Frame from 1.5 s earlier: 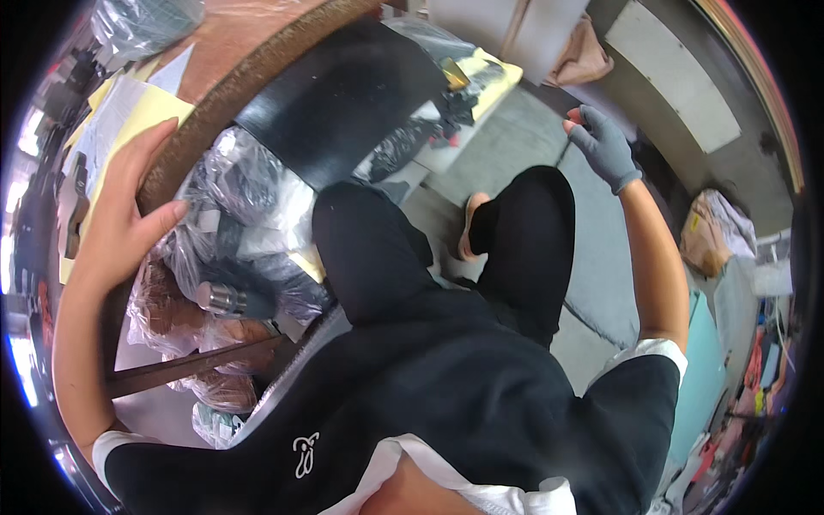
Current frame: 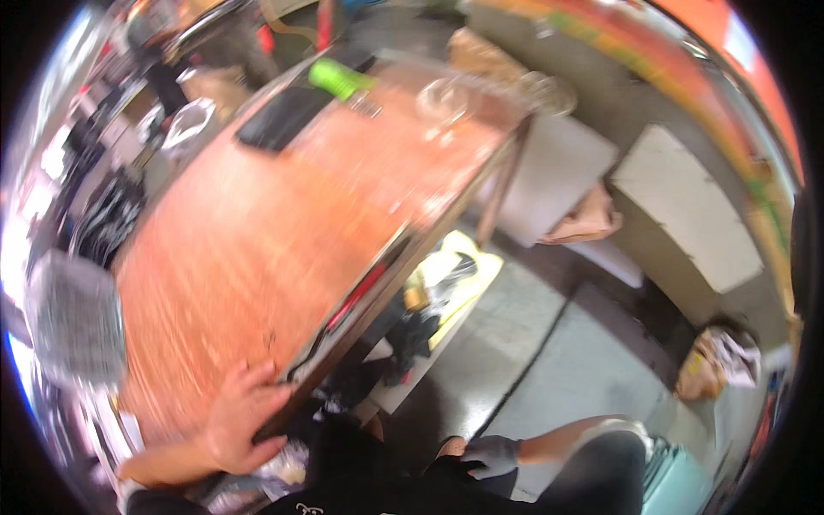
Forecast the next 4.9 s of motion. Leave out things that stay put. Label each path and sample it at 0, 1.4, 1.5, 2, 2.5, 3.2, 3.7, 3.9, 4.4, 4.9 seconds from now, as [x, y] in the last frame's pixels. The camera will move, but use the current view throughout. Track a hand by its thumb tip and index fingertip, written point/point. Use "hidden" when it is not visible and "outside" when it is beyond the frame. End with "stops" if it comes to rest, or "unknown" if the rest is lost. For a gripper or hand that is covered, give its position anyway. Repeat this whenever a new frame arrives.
teal slotted cut-out piece: hidden hidden hidden hidden hidden hidden hidden hidden [620, 91] [669, 63]
right hand: [470, 476]/[462, 463] [735, 451]/[725, 452] unknown

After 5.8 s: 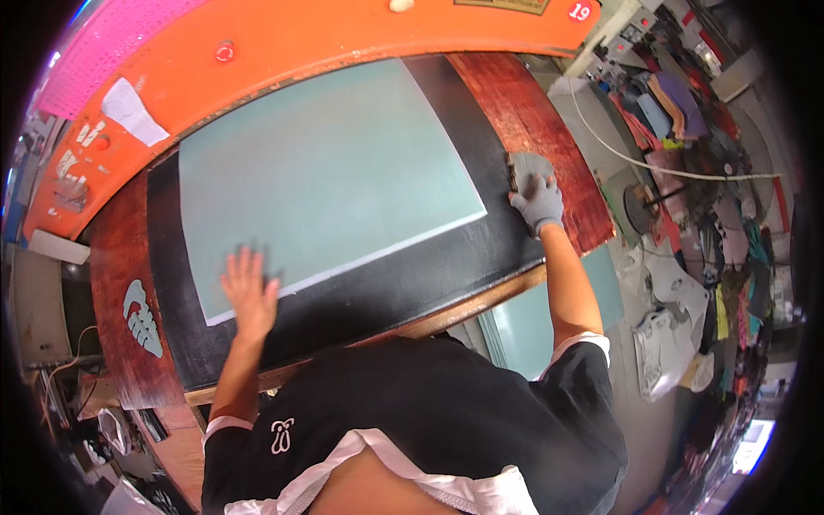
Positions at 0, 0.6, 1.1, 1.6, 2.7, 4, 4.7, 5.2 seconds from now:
grey shield-shaped cutting die: [532, 184] [537, 184] [302, 209] [240, 230] [237, 242] [193, 165] stops
large teal sheet: [322, 174] [303, 171] [279, 185] stops
wooden sliding table with black cutting board: [367, 303] [367, 303] [367, 303] [367, 303] [367, 303] [367, 303] [299, 195] [296, 153]
left hand: [272, 283]/[256, 255] [298, 270]/[286, 250] [225, 315]/[220, 306] [236, 318]/[232, 301] [199, 219]/[207, 208] [187, 264]/[180, 250] [212, 247]/[206, 257] [200, 190]/[196, 196]
right hand: [511, 197]/[540, 175] [530, 165]/[536, 159] [281, 210]/[296, 168] [221, 244]/[242, 203] [260, 297]/[248, 263] [349, 279]/[357, 258] [308, 197]/[315, 196] [399, 45]/[393, 53]

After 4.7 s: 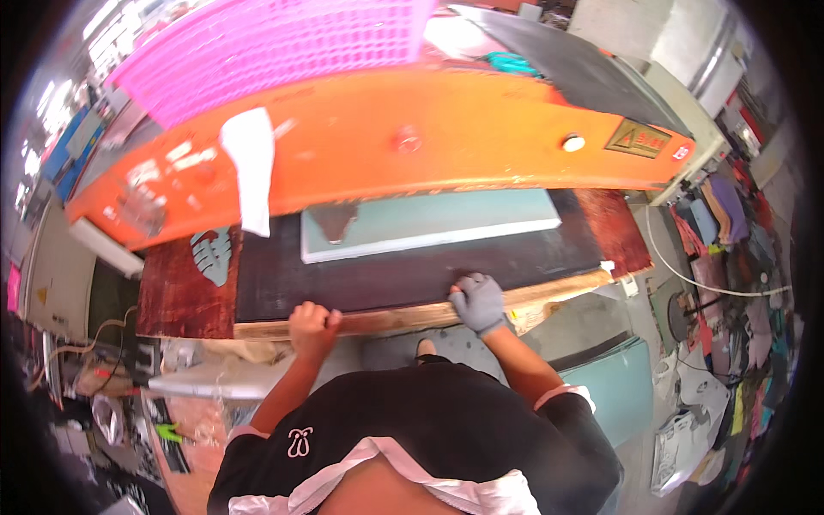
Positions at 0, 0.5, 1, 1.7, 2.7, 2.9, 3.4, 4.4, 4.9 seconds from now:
grey shield-shaped cutting die: [333, 219] [333, 219] [333, 219] [333, 219] [353, 299] [390, 287] [414, 295] [411, 288] [412, 278]
wooden sliding table with black cutting board: [418, 277] [423, 226] [418, 218] [420, 292] [423, 395] stops
left hand: [334, 312]/[325, 320] [320, 243]/[315, 248] [315, 245]/[310, 249] [337, 326]/[332, 329] [353, 380]/[341, 361] [352, 381]/[340, 361] [349, 382]/[339, 361] [348, 374]/[337, 353] [347, 364]/[336, 344]
right hand: [455, 291]/[461, 292] [553, 164]/[545, 170] [461, 230]/[468, 230] [494, 299]/[500, 302] [331, 325]/[354, 283] [378, 304]/[389, 271] [392, 322]/[416, 281] [387, 305]/[416, 270] [394, 292]/[423, 262]

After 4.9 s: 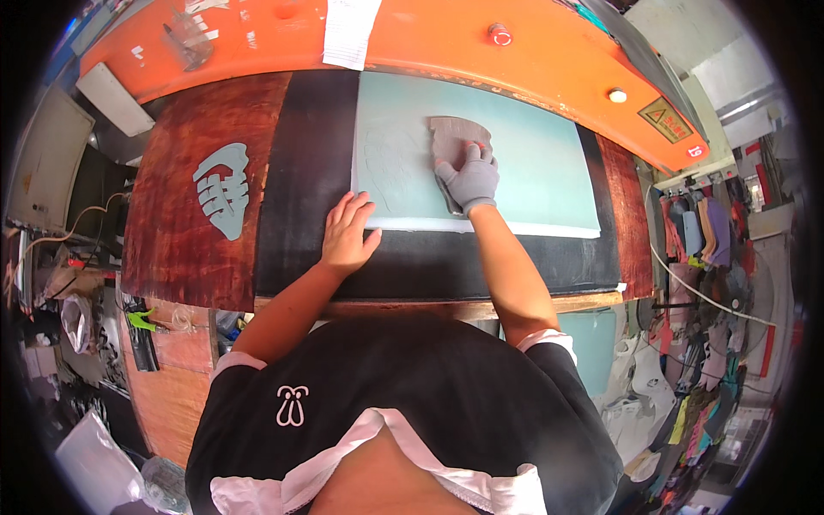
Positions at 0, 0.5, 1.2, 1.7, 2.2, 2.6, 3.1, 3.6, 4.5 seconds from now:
grey shield-shaped cutting die: [460, 158] [458, 121] [458, 121] [458, 121] [458, 121] [458, 121] [460, 161] [480, 161] [512, 174]
wooden sliding table with black cutting board: [444, 264] [450, 223] [461, 126] [455, 124] [453, 144] [449, 228] [451, 284] stops
left hand: [376, 231]/[370, 206] [374, 183]/[369, 163] [398, 118]/[391, 120] [397, 115]/[388, 117] [409, 155]/[396, 159] [418, 255]/[408, 259] [437, 266]/[440, 234] [432, 259]/[434, 229] [427, 258]/[431, 227]
right hand: [440, 167]/[471, 147] [490, 249]/[496, 251] [596, 108]/[588, 113] [514, 137]/[518, 140] [527, 172]/[531, 179] [540, 245]/[545, 249] [441, 176]/[470, 150] [474, 162]/[483, 146] [511, 182]/[530, 166]

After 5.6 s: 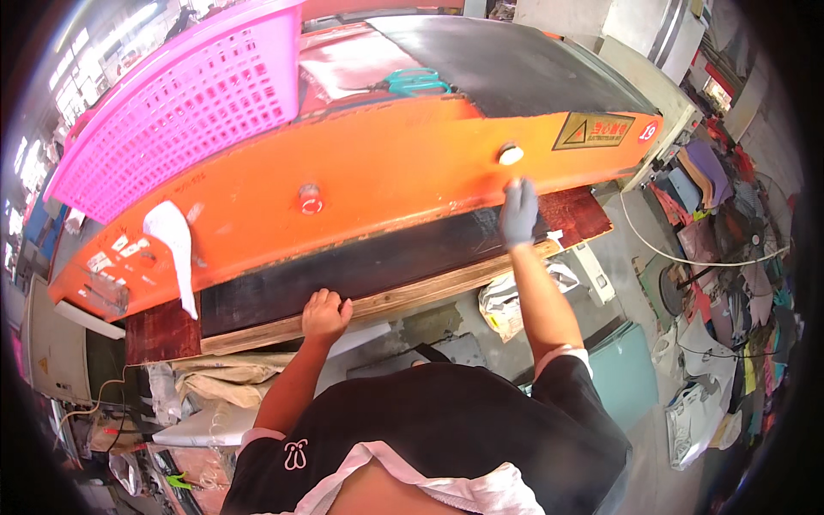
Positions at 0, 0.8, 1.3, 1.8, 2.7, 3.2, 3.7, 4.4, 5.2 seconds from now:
grey shield-shaped cutting die: hidden hidden [374, 233] [395, 285] [463, 293] [464, 304] [459, 314] [459, 314] hidden
wooden sliding table with black cutting board: [373, 267] [376, 249] [380, 300] [393, 396] [413, 432] [413, 432] [422, 425] [406, 400] [428, 380]
left hand: [347, 303]/[335, 308] [329, 275]/[319, 281] [353, 340]/[343, 344] [387, 438]/[376, 439] [399, 413]/[393, 390] [396, 414]/[391, 390] [399, 411]/[396, 386] [403, 448]/[392, 451] [363, 430]/[355, 436]
right hand: [503, 181]/[498, 188] [433, 257]/[440, 250] [462, 309]/[471, 311] [405, 319]/[429, 285] [442, 307]/[462, 272] [446, 308]/[467, 276] [499, 418]/[503, 415] [497, 386]/[497, 383] [467, 403]/[472, 394]

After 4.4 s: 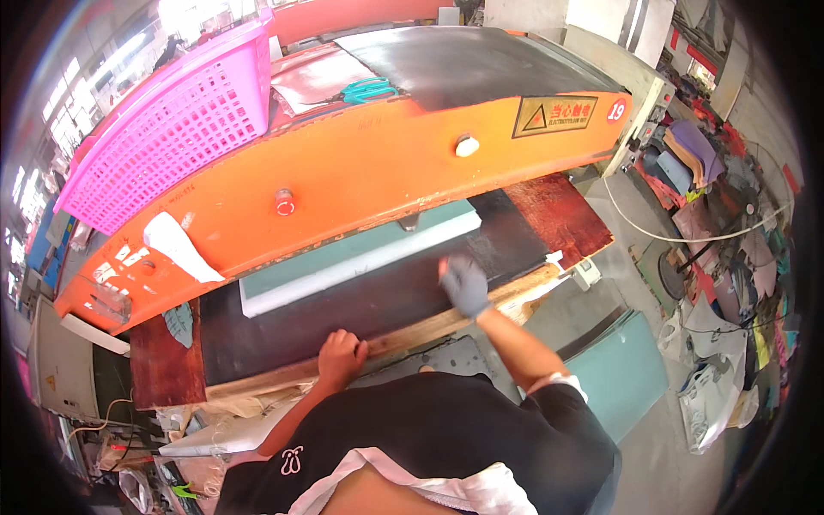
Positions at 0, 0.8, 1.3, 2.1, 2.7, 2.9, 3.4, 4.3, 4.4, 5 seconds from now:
grey shield-shaped cutting die: [409, 221] hidden hidden [477, 349] [512, 365] [574, 348] [604, 360] stops
large teal sheet: [358, 250] [358, 250] [358, 250] [358, 250] [358, 250] [358, 250] [376, 339] [325, 293] [328, 290] [336, 311]
wooden sliding table with black cutting board: [373, 305] [401, 296] [391, 333] [451, 476] stops
left hand: [366, 345]/[355, 349] [333, 335]/[325, 341] [366, 377]/[356, 381] [434, 456]/[428, 435] [439, 466]/[433, 451] [444, 456]/[438, 442] [487, 439]/[488, 415] [390, 359]/[380, 340] [391, 362]/[381, 342] [457, 371]/[448, 354]
right hand: [445, 262]/[448, 266] [430, 306]/[436, 302] [463, 344]/[468, 338] [458, 366]/[483, 324] [503, 363]/[513, 327] [562, 346]/[571, 317] [549, 383]/[557, 365] [550, 387]/[554, 372] [542, 393]/[550, 375] [441, 491]/[432, 456]

